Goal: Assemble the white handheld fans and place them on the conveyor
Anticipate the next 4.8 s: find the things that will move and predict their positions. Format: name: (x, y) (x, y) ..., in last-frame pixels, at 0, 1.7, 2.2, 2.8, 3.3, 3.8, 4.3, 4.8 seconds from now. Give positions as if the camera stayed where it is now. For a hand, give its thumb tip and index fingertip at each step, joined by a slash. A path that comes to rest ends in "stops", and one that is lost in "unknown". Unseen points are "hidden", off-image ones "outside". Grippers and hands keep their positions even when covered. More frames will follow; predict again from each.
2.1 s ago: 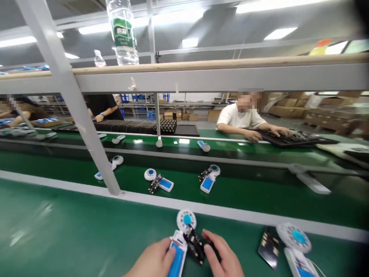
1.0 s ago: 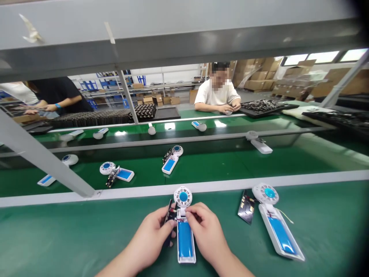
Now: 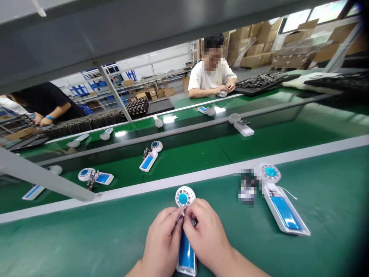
white handheld fan with blue battery: (186, 229) (57, 171) stops
white handheld fan with blue battery: (150, 157) (134, 171) (193, 214) (198, 217) (196, 215) (199, 218) (208, 222) (210, 219)
left hand: (179, 221)/(188, 209) (135, 177)/(131, 176) (195, 239)/(192, 219) (186, 197)/(191, 194) (189, 204)/(195, 194) (190, 207)/(199, 199) (192, 209)/(202, 200) (191, 210)/(201, 202)
right hand: (190, 215)/(188, 223) (187, 207)/(185, 209) (202, 199)/(203, 208) (199, 199)/(194, 203) (196, 202)/(192, 208) (199, 205)/(196, 213) (200, 205)/(199, 214) (199, 204)/(195, 209)

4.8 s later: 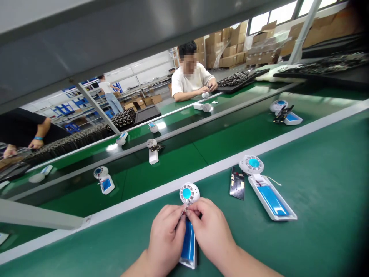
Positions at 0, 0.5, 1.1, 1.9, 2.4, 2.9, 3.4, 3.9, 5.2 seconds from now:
white handheld fan with blue battery: (189, 226) (100, 185) stops
white handheld fan with blue battery: (153, 151) (138, 152) (149, 184) (164, 202) (168, 198) (194, 215) (192, 222) (192, 231) (191, 230)
left hand: (182, 216)/(192, 206) (161, 147)/(156, 142) (144, 187)/(145, 181) (137, 203)/(137, 207) (162, 207)/(154, 184) (182, 245)/(189, 217) (176, 209)/(181, 208) (179, 220)/(188, 212) (181, 221)/(192, 221)
right hand: (191, 209)/(187, 215) (194, 193)/(195, 182) (188, 200)/(184, 198) (183, 211)/(180, 213) (184, 211)/(181, 209) (192, 197)/(191, 203) (185, 209)/(183, 218) (188, 213)/(188, 224) (188, 213)/(184, 220)

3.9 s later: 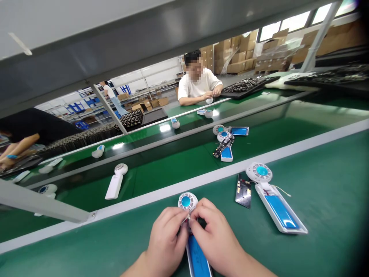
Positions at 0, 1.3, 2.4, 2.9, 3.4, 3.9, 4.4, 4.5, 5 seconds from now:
white handheld fan with blue battery: (194, 237) (193, 237) (118, 178) stops
white handheld fan with blue battery: (234, 131) (234, 131) (201, 141) (192, 150) (192, 198) (187, 209) (177, 208) (173, 206) (175, 211)
left hand: (184, 222)/(193, 215) (186, 224)/(197, 225) (198, 147)/(194, 143) (190, 143)/(187, 152) (191, 196)/(191, 193) (186, 199)/(189, 200) (170, 195)/(177, 194) (171, 194)/(177, 189) (174, 196)/(182, 190)

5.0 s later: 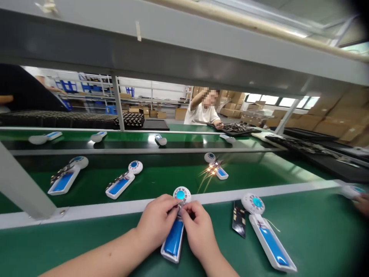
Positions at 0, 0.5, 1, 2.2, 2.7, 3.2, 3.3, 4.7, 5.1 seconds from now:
white handheld fan with blue battery: (176, 225) (192, 221) (195, 223) (194, 225) (192, 227) (201, 211) (195, 184) (153, 166) (153, 166)
white handheld fan with blue battery: (266, 232) (266, 232) (266, 232) (266, 232) (266, 232) (266, 232) (266, 232) (210, 223) (191, 230)
left hand: (176, 208)/(185, 203) (179, 210)/(186, 206) (179, 214)/(187, 208) (178, 216)/(183, 214) (177, 216)/(181, 218) (180, 189)/(179, 192) (182, 170)/(180, 171) (196, 206)/(202, 201) (188, 230)/(189, 207)
right hand: (184, 209)/(182, 214) (186, 211)/(182, 218) (185, 213)/(183, 221) (184, 217)/(179, 219) (183, 217)/(180, 223) (190, 206)/(187, 208) (193, 204)/(190, 205) (217, 208)/(218, 203) (197, 226)/(190, 228)

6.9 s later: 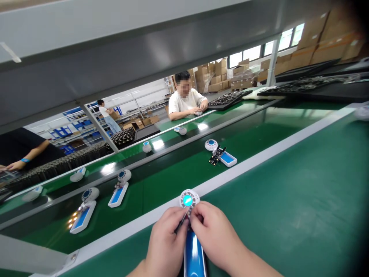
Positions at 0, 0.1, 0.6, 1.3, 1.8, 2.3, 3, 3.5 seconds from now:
white handheld fan with blue battery: (192, 234) (193, 233) (193, 232) (193, 233) (194, 234) (193, 236) (126, 183) (108, 192)
white handheld fan with blue battery: (221, 154) (221, 154) (221, 154) (221, 154) (221, 154) (221, 154) (221, 154) (162, 187)
left hand: (187, 219)/(195, 211) (187, 219)/(195, 211) (187, 220)/(196, 210) (186, 222)/(193, 210) (187, 218)/(196, 210) (186, 222)/(197, 216) (120, 179)/(114, 174) (163, 186)/(151, 174)
right hand: (195, 213)/(195, 226) (196, 213)/(195, 225) (197, 213)/(194, 222) (196, 214)/(194, 222) (195, 213)/(191, 218) (194, 217)/(189, 220) (189, 210)/(187, 209) (194, 211)/(192, 212)

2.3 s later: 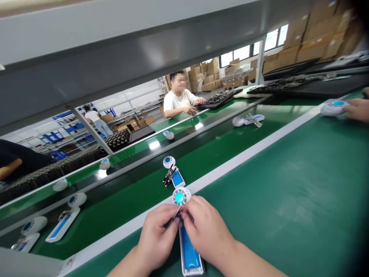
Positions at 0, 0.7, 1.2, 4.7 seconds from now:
white handheld fan with blue battery: (187, 231) (121, 186) (102, 195) hidden
white handheld fan with blue battery: (174, 173) (174, 173) (154, 185) (45, 237)
left hand: (179, 218)/(190, 211) (114, 181)/(108, 177) (158, 186)/(146, 175) unknown
right hand: (187, 212)/(183, 216) (182, 206)/(180, 205) (186, 207)/(185, 208) (204, 195)/(199, 190)

